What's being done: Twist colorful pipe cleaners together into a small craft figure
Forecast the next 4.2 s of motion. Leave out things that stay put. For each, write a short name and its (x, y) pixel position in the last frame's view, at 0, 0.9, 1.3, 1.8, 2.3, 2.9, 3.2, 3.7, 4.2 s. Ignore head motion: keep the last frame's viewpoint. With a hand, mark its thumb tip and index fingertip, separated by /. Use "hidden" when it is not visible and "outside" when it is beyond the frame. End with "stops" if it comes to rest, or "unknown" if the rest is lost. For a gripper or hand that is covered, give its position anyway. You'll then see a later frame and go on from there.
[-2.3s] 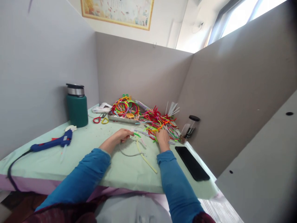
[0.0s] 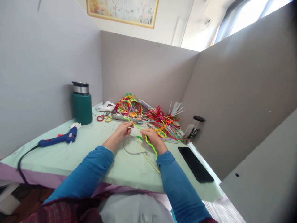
neon green pipe cleaner: (144, 136) (132, 127) (132, 121) (126, 123) (128, 124) (124, 128) (123, 127) (126, 126) (126, 124)
left hand: (134, 121)/(135, 124) (118, 119)/(117, 118) (127, 116)/(127, 118) (140, 129)/(140, 130) (141, 130)/(137, 133) (137, 130)/(136, 133) (138, 129)/(134, 131) (139, 130)/(135, 132) (138, 126)/(135, 128)
right hand: (140, 131)/(145, 138) (147, 133)/(150, 136) (147, 131)/(150, 134) (140, 133)/(142, 135) (141, 130)/(143, 133) (140, 130)/(141, 132) (138, 135)/(138, 135) (145, 127)/(142, 128) (143, 127)/(141, 131)

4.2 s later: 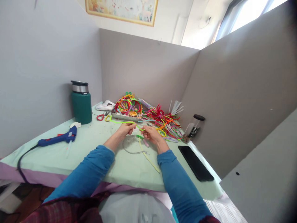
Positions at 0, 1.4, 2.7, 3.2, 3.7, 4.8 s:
neon green pipe cleaner: (126, 123) (138, 112) (141, 113) (142, 117) (143, 121) (144, 123)
left hand: (138, 125)/(136, 127) (137, 133)/(136, 133) (139, 134)/(138, 136) (141, 133)/(138, 135) stops
right hand: (144, 126)/(142, 130) (142, 129)/(144, 129) (139, 131)/(140, 131) stops

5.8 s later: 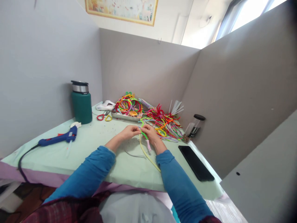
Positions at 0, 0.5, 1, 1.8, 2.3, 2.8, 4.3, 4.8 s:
neon green pipe cleaner: (142, 123) (141, 129) (139, 129) (140, 127) (136, 133) (136, 134) stops
thin headband with green and pink pipe cleaners: (137, 142) (137, 138) (137, 137) (138, 137) (137, 138) stops
left hand: (143, 133)/(138, 135) (141, 128)/(137, 130) (140, 127)/(138, 127) (140, 127)/(139, 127) (141, 129)/(139, 129) (140, 130)/(137, 129) (140, 128)/(137, 131) (139, 130)/(138, 132)
right hand: (141, 129)/(143, 129) (140, 128)/(141, 132) (141, 127)/(139, 130) (145, 123)/(139, 128) (141, 127)/(138, 129) (140, 130)/(137, 129) stops

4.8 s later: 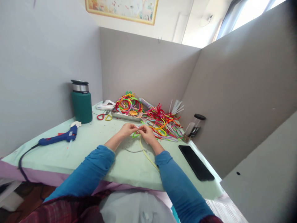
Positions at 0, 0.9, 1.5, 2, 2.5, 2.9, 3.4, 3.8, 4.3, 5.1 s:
neon green pipe cleaner: (135, 135) (136, 135) (136, 135) (136, 134) (137, 135) (137, 136) (137, 136) (139, 134) (139, 133) (140, 129)

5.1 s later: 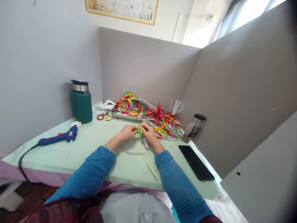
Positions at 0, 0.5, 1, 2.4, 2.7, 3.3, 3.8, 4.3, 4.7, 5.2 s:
neon green pipe cleaner: (141, 129) (156, 121) (143, 113) (141, 110) (147, 110) (155, 120) (152, 119) (142, 110) (152, 118) (134, 117)
pale yellow pipe cleaner: (144, 159) (144, 159) (143, 161) hidden (157, 128) hidden hidden hidden hidden hidden
left hand: (137, 131)/(136, 135) (137, 133)/(136, 136) (137, 129)/(136, 132) (135, 126)/(135, 128) (135, 126)/(135, 128) (138, 130)/(136, 132) (135, 131)/(135, 133) (136, 130)/(135, 129) (136, 131)/(139, 129) (137, 130)/(138, 131)
right hand: (140, 128)/(138, 127) (147, 121)/(144, 124) (140, 136)/(142, 136) unknown

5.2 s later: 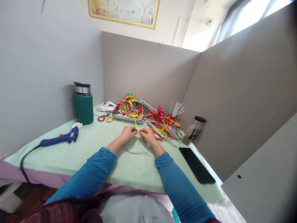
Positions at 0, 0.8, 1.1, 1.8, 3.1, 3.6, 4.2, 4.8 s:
neon green pipe cleaner: (135, 119) (133, 119) (130, 119) (128, 119) (119, 129) (118, 141) (118, 141) (130, 137)
left hand: (138, 132)/(138, 133) (138, 132)/(138, 134) (139, 132)/(137, 135) (140, 131)/(137, 133) (136, 133)/(138, 134) (139, 132)/(137, 135) (138, 132)/(138, 133) (136, 120)/(137, 134)

